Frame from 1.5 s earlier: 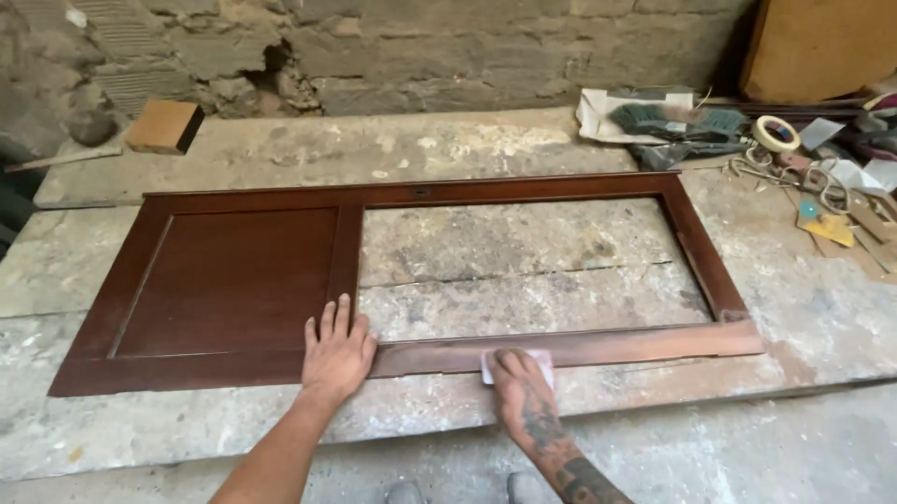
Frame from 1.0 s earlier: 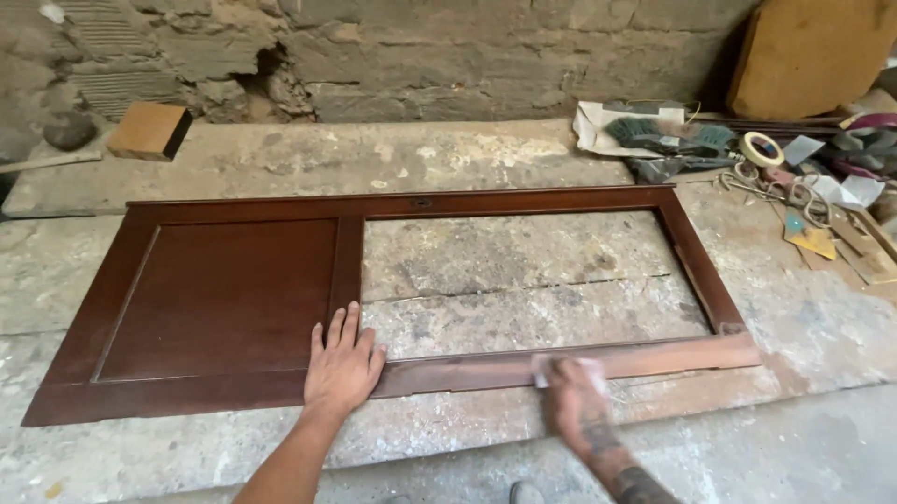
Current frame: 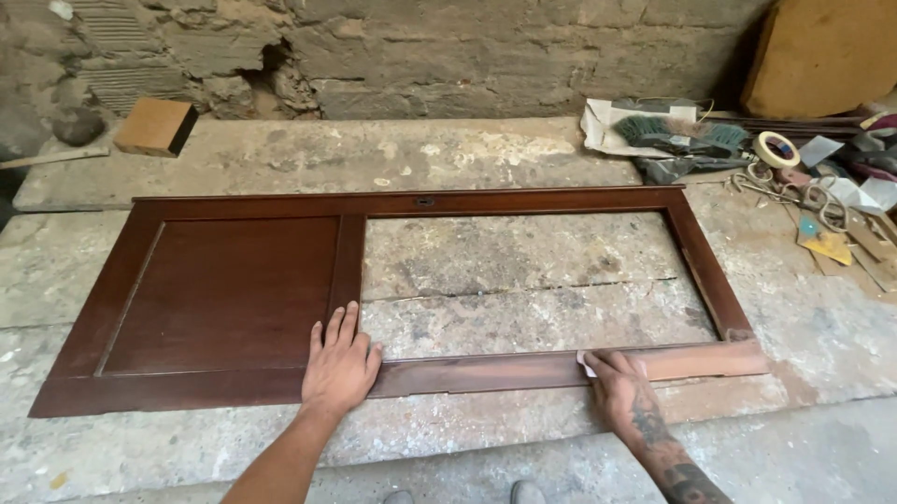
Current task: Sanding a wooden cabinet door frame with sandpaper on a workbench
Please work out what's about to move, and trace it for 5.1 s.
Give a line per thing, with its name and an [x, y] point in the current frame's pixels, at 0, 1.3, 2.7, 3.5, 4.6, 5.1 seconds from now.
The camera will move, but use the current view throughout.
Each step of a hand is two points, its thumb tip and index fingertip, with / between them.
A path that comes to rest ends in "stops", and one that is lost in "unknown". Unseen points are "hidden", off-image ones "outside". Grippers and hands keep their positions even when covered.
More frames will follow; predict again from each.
folded pale pink sandpaper: [610, 364] [480, 376] [610, 369] [692, 356] [594, 367] [592, 366]
right hand: [585, 375]/[575, 356] [478, 389]/[460, 371] [602, 375]/[590, 353] [681, 368]/[660, 352] [603, 377]/[582, 361] [606, 381]/[581, 360]

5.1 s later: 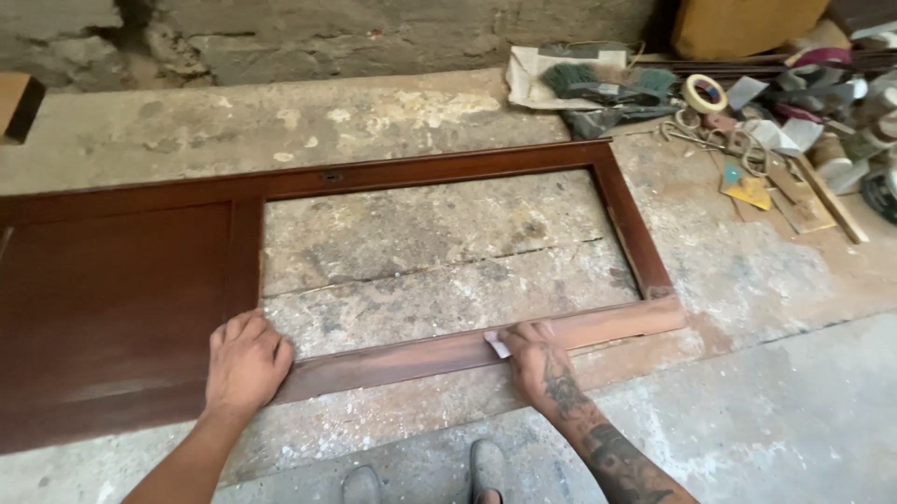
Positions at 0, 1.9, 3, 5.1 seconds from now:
folded pale pink sandpaper: [516, 337] [569, 332] [542, 350] [449, 358]
right hand: [530, 352]/[505, 332] [572, 326]/[562, 334] [537, 350]/[536, 344] [448, 362]/[451, 349]

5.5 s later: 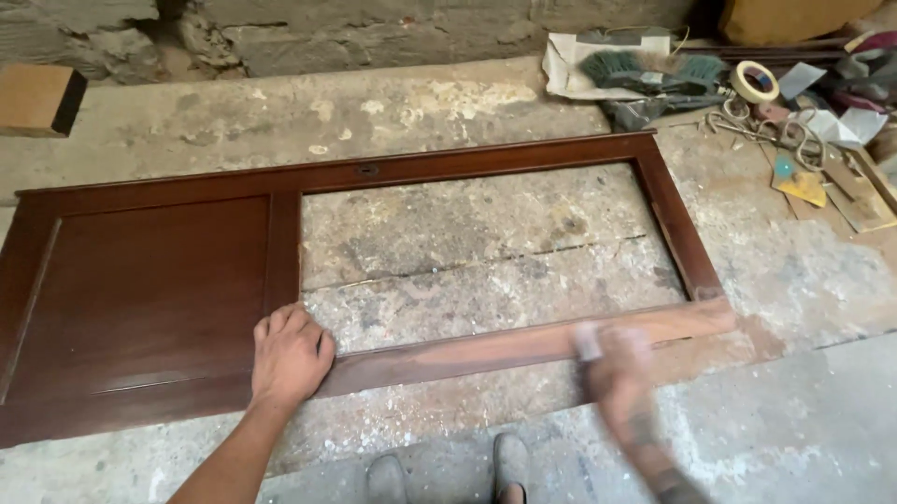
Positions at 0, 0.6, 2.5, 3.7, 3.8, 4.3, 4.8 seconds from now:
folded pale pink sandpaper: [610, 340] [537, 342] [618, 332] [442, 379] [556, 350] [535, 357] [535, 353]
right hand: [587, 360]/[593, 333] [521, 354]/[524, 350] [592, 363]/[589, 337] [459, 391]/[451, 367] [555, 351]/[541, 353] [524, 358]/[520, 356] [510, 348]/[517, 351]

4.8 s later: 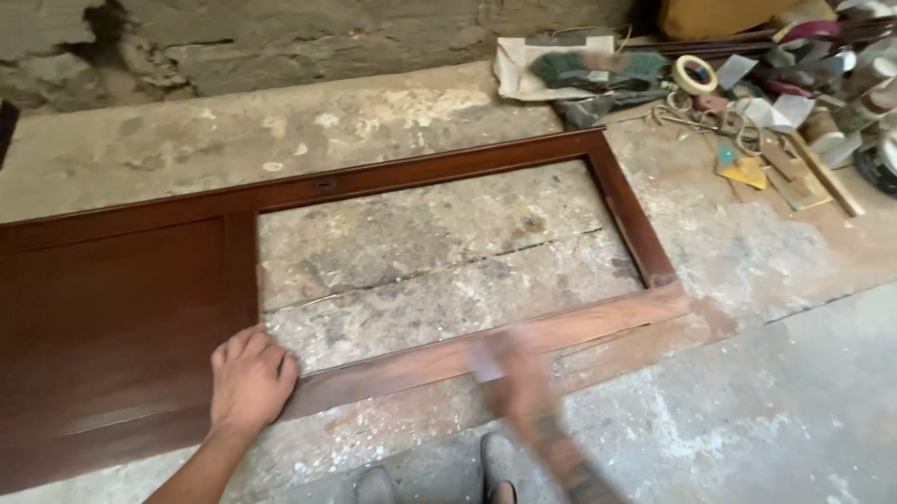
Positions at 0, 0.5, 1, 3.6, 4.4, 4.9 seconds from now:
folded pale pink sandpaper: [499, 354] [467, 362] [602, 318] [556, 316] [562, 311] [548, 324]
right hand: [473, 352]/[483, 354] [454, 363]/[463, 364] [583, 328]/[577, 313] [555, 335]/[542, 309] [557, 330]/[554, 308] [545, 342]/[530, 322]

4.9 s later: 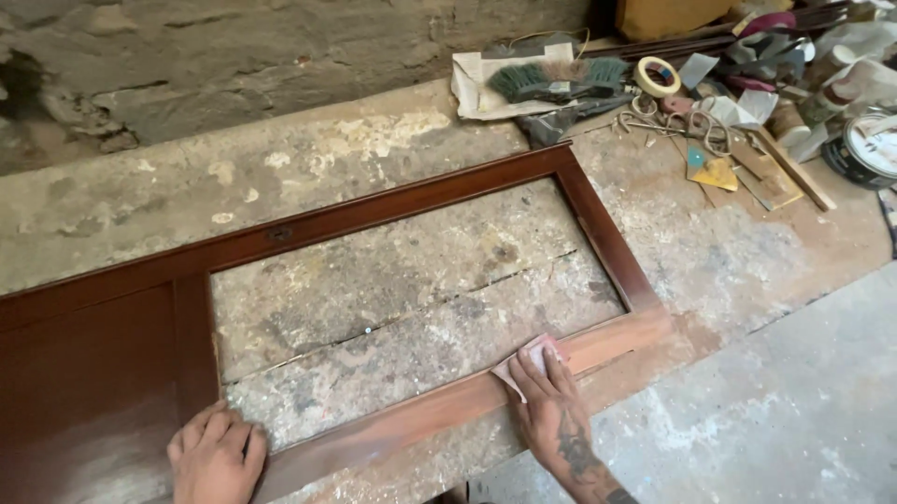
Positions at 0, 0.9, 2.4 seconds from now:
folded pale pink sandpaper: [528, 363] [576, 345] [547, 360]
right hand: [527, 382]/[510, 362] [571, 359]/[566, 336] [550, 378]/[524, 353]

